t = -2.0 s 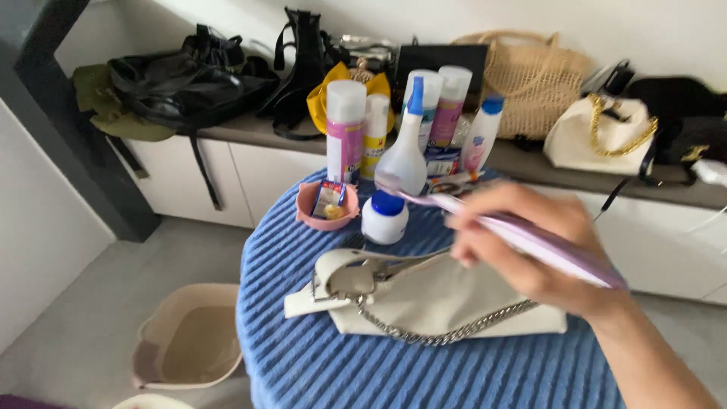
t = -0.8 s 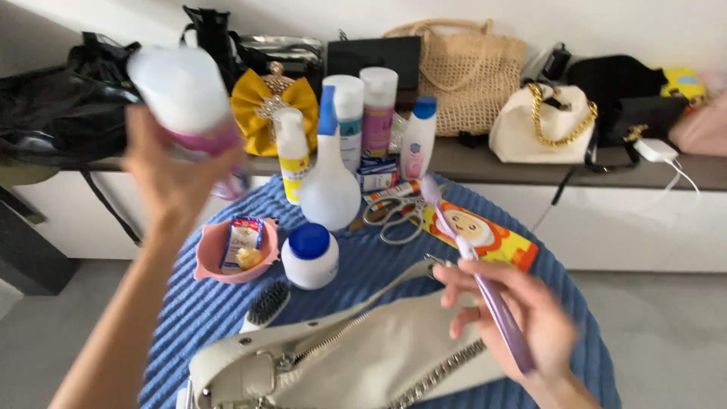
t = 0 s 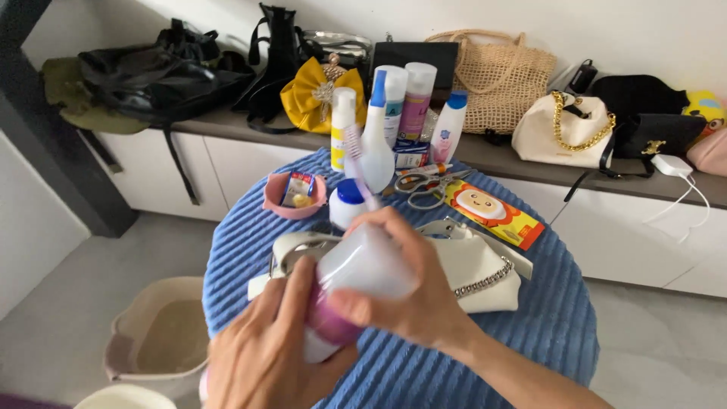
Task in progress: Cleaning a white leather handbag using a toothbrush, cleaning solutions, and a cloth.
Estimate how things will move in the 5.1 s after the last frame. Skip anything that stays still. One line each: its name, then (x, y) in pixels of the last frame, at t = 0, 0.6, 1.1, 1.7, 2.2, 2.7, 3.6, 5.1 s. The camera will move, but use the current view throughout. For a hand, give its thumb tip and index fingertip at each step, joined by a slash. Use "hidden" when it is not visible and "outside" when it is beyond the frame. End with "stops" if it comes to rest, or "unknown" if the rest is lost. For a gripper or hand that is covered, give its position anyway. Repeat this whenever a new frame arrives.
purple and white toothbrush: (374, 207) (414, 225) (427, 212) (455, 207) (450, 193) (462, 214) (453, 311) (486, 357)
pink aerosol can: (304, 335) (360, 359) (372, 366) (308, 391) (223, 405) outside outside outside
translucent plastic can cap: (369, 267) (409, 284) (420, 272) (421, 182) (416, 215) (419, 231) (420, 363) (420, 363)
left hand: (353, 340)/(312, 255) (388, 360)/(358, 268) (399, 364)/(376, 283) (352, 364)/(308, 275) (270, 371)/(155, 284) outside/(266, 335) (363, 393)/(328, 310) (374, 382)/(419, 314)
right hand: (336, 302)/(349, 240) (390, 298)/(395, 267) (406, 257)/(414, 254) (427, 166)/(420, 163) (423, 191)/(421, 180) (433, 237)/(423, 212) (432, 345)/(424, 299) (491, 377)/(465, 333)

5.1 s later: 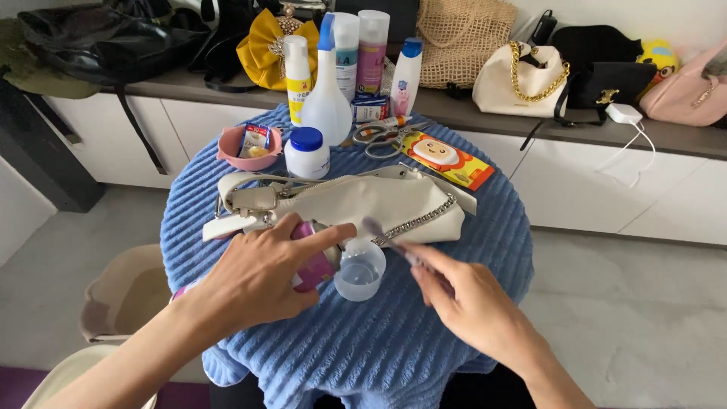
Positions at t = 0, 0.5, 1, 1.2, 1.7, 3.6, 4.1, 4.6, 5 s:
purple and white toothbrush: (413, 260) (399, 281) (404, 277) (407, 266) (409, 260) hidden hidden (419, 256) (437, 254)
pink aerosol can: (273, 273) (283, 283) (275, 289) (265, 291) (241, 293) (245, 44) (266, 78) (259, 88) (259, 88)
left hand: (315, 289)/(354, 228) (322, 292)/(351, 235) (316, 293)/(341, 210) (307, 298)/(328, 207) (285, 306)/(303, 200) (265, 47)/outside (283, 81)/(246, 41) unknown
right hand: (416, 274)/(397, 244) (400, 291)/(380, 255) (407, 290)/(386, 256) (410, 281)/(394, 262) (413, 272)/(391, 256) unknown

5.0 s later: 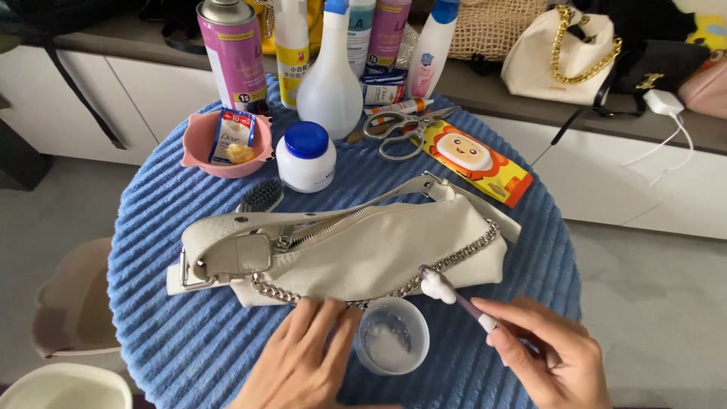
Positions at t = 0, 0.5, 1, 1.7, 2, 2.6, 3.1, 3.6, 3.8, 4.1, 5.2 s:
purple and white toothbrush: (487, 323) (538, 345) (558, 349) (491, 307) (530, 275) (399, 353) (418, 359) (397, 343) (427, 319) (500, 319) (565, 314)
translucent plastic can cap: (391, 335) (396, 335) (397, 341) (349, 311) (197, 331) (322, 359) (310, 342) (306, 339) (301, 330) (264, 317) (218, 329)
left hand: (368, 357)/(356, 310) (403, 364)/(392, 288) (396, 385)/(372, 285) (349, 352)/(321, 278) (226, 369)/(171, 308) (323, 391)/(288, 329) (302, 382)/(291, 330) (308, 385)/(264, 312) (305, 383)/(257, 307) (271, 378)/(207, 295) (394, 285)/(396, 281)
right hand: (495, 332)/(482, 302) (551, 364)/(529, 320) (575, 375)/(547, 320) (488, 319)/(489, 288) (535, 294)/(514, 253) (405, 361)/(386, 335) (394, 355)/(414, 356) (428, 338)/(386, 324) (437, 323)/(404, 318) (504, 351)/(486, 313) (557, 333)/(562, 302)

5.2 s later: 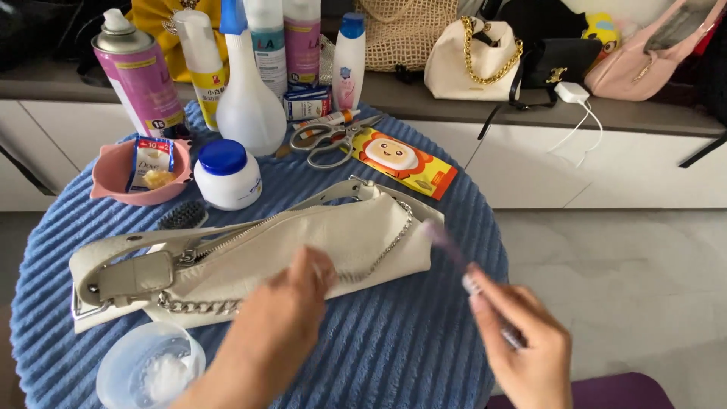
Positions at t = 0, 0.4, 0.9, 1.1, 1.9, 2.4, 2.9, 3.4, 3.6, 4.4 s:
purple and white toothbrush: (475, 287) (431, 293) (424, 283) (417, 290) (418, 294) (423, 288) (436, 268) (444, 247) (454, 226) (452, 234)
left hand: (319, 285)/(321, 282) (315, 273)/(308, 280) (309, 299)/(295, 305) (308, 300)/(293, 306) (304, 307)/(294, 309) (303, 314)/(292, 313) stops
right hand: (471, 307)/(471, 276) (437, 315)/(428, 281) (436, 318)/(414, 278) (443, 312)/(414, 278) (451, 305)/(417, 274) (458, 296)/(423, 263) (473, 276)/(437, 241) (470, 262)/(444, 230) (476, 247)/(450, 222) (468, 255)/(442, 230)

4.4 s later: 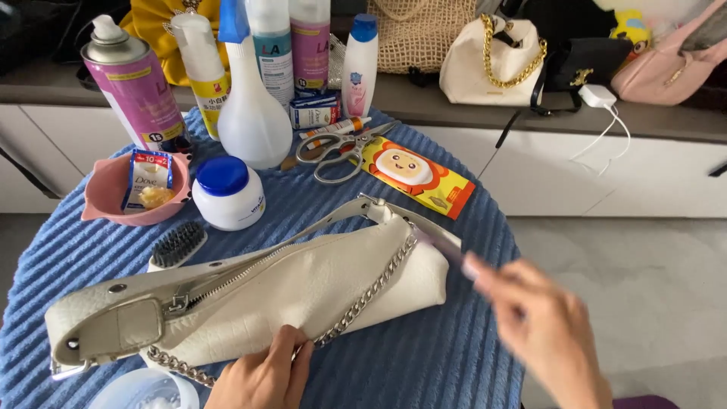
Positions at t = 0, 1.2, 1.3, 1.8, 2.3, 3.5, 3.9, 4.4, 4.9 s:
purple and white toothbrush: (473, 269) (474, 267) (453, 299) (464, 282) (460, 293) (465, 322) (422, 362) (467, 336) (446, 339)
left hand: (310, 353)/(298, 352) (313, 351)/(298, 351) (313, 351)/(298, 350) (316, 351)/(299, 349) (325, 350)/(299, 354) (329, 358)/(307, 349) (320, 361)/(313, 351) (312, 362)/(314, 350) (256, 373)/(292, 349)
right hand: (490, 293)/(461, 265) (498, 303)/(460, 271) (492, 308)/(456, 280) (490, 302)/(459, 277) (484, 313)/(457, 288) (485, 365)/(447, 322) (472, 383)/(431, 339) (478, 348)/(462, 316) (465, 364)/(434, 328)

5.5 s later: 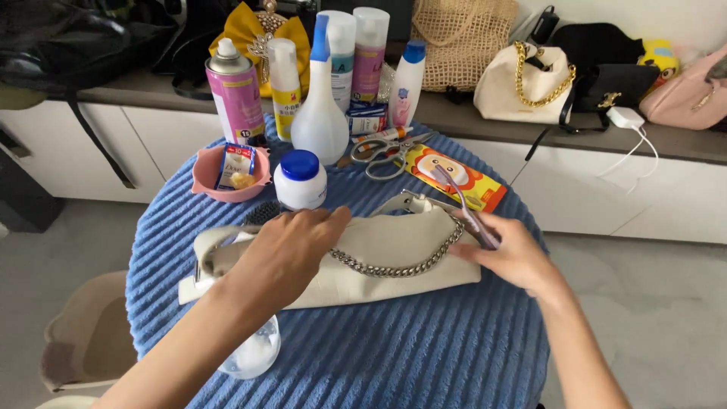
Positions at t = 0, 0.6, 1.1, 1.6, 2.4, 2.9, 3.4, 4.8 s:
purple and white toothbrush: (470, 216) (479, 185) (464, 202) (463, 209) (490, 275) (501, 265) (486, 295) (458, 310)
white leather handbag with silver chain: (346, 259) (364, 236) (357, 236) (356, 243) (368, 243) stops
left hand: (319, 244)/(338, 226) (334, 228)/(358, 216) (338, 260)/(344, 252) (350, 273)/(349, 265) (387, 311)/(369, 324) (375, 320)/(366, 326) (389, 344)/(369, 314) (391, 363)/(374, 332)
right hand: (451, 248)/(458, 217) (459, 221)/(465, 191) (459, 205)/(457, 200) (464, 213)/(458, 203) (498, 285)/(481, 258) (515, 286)/(486, 263) (510, 317)/(471, 287) (458, 347)/(430, 321)

